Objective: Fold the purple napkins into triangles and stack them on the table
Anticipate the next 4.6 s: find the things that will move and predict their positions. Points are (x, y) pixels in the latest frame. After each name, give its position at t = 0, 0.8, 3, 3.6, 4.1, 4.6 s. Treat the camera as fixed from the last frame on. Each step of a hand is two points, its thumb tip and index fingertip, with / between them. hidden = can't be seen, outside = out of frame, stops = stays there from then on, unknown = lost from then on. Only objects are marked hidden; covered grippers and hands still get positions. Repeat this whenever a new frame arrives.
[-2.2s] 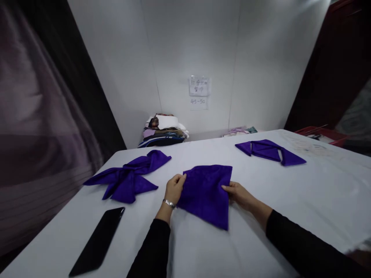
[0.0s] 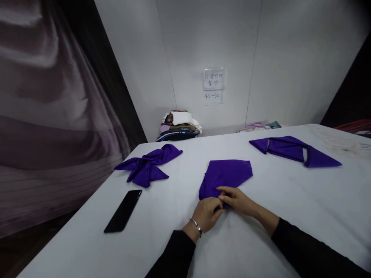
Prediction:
purple cloth napkin: (223, 176) (219, 190) (203, 182) (208, 123) (225, 178) (225, 187)
left hand: (222, 210)/(224, 209) (200, 197)/(198, 197) (178, 162)/(177, 160) (165, 118)/(166, 115) (190, 203)/(191, 207) (187, 188)/(181, 193)
right hand: (220, 197)/(216, 188) (222, 184)/(216, 178) (239, 145)/(240, 147) (278, 113)/(274, 112) (289, 197)/(288, 200) unknown

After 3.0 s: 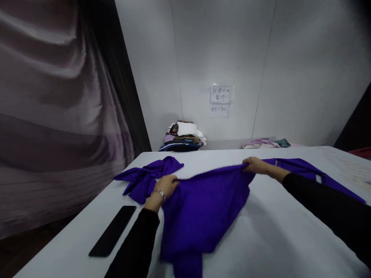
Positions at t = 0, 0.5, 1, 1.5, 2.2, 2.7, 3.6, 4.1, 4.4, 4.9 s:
purple cloth napkin: (202, 208) (214, 147) (230, 207) (230, 219) (220, 200) (220, 201) (220, 199) stops
left hand: (178, 181)/(177, 180) (167, 143)/(169, 139) (185, 236)/(186, 241) (184, 217)/(177, 221) (179, 184)/(176, 182) (176, 186)/(175, 182) (174, 187)/(173, 182) (181, 186)/(177, 181) (211, 213)/(207, 198) (199, 205)/(193, 194)
right hand: (245, 169)/(246, 171) (289, 144)/(285, 141) (303, 245)/(301, 248) unknown

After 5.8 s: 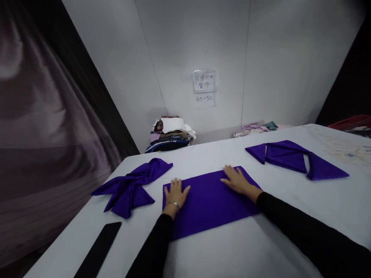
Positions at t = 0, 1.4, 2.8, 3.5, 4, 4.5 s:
purple cloth napkin: (208, 198) (208, 198) (208, 198) (214, 201) (237, 201) (238, 192)
left hand: (190, 187)/(182, 181) (184, 221)/(176, 207) (166, 195)/(160, 190) (171, 208)/(169, 205) (209, 178)/(206, 170) unknown
right hand: (222, 181)/(224, 170) (253, 205)/(250, 189) (245, 177)/(245, 169) (227, 217)/(222, 199) (232, 187)/(223, 183) (251, 176)/(245, 181)

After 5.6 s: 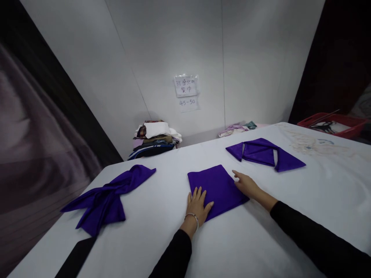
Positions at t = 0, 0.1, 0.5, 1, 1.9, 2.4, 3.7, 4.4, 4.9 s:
right hand: (233, 184)/(229, 173) (230, 190)/(224, 178) (219, 220)/(213, 200) unknown

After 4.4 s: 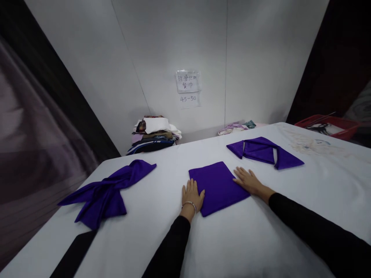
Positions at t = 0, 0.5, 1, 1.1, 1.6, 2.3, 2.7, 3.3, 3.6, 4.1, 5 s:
purple cloth napkin: (215, 185) (215, 185) (218, 186) (218, 186) (216, 195) (213, 207) (213, 207) (213, 207) (213, 207) (213, 207) (204, 211)
left hand: (203, 190)/(195, 182) (221, 215)/(212, 196) (213, 216)/(213, 204) (214, 212)/(216, 202) (197, 215)/(207, 210) (200, 219)/(195, 201) (202, 218)/(192, 203) unknown
right hand: (233, 181)/(231, 171) (231, 207)/(226, 190) (248, 200)/(242, 185) (245, 207)/(237, 193) (240, 235)/(229, 217) (183, 216)/(178, 198) (185, 187)/(184, 176) (226, 172)/(226, 166) (211, 213)/(206, 194) (235, 187)/(233, 177) (234, 206)/(229, 198)

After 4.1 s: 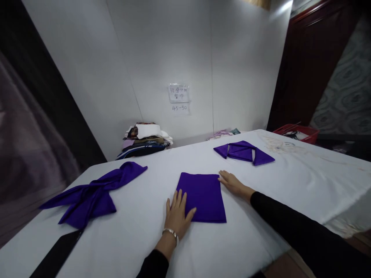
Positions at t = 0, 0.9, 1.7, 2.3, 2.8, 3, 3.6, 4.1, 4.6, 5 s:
purple cloth napkin: (201, 195) (191, 201) (196, 207) (189, 207) (190, 205) (190, 205) (189, 207) (191, 204) stops
left hand: (195, 210)/(188, 194) (170, 216)/(180, 212) (203, 235)/(209, 222) (197, 234)/(188, 213) (175, 238)/(168, 217) (170, 239)/(166, 221) (163, 239)/(165, 227) (192, 207)/(181, 196) stops
right hand: (219, 180)/(218, 173) (217, 195)/(213, 190) (227, 229)/(215, 212) (197, 196)/(198, 198) (180, 193)/(179, 191) (181, 193)/(179, 188) (180, 192)/(179, 187) (179, 191)/(179, 185) (195, 180)/(194, 173) (194, 182)/(192, 174)

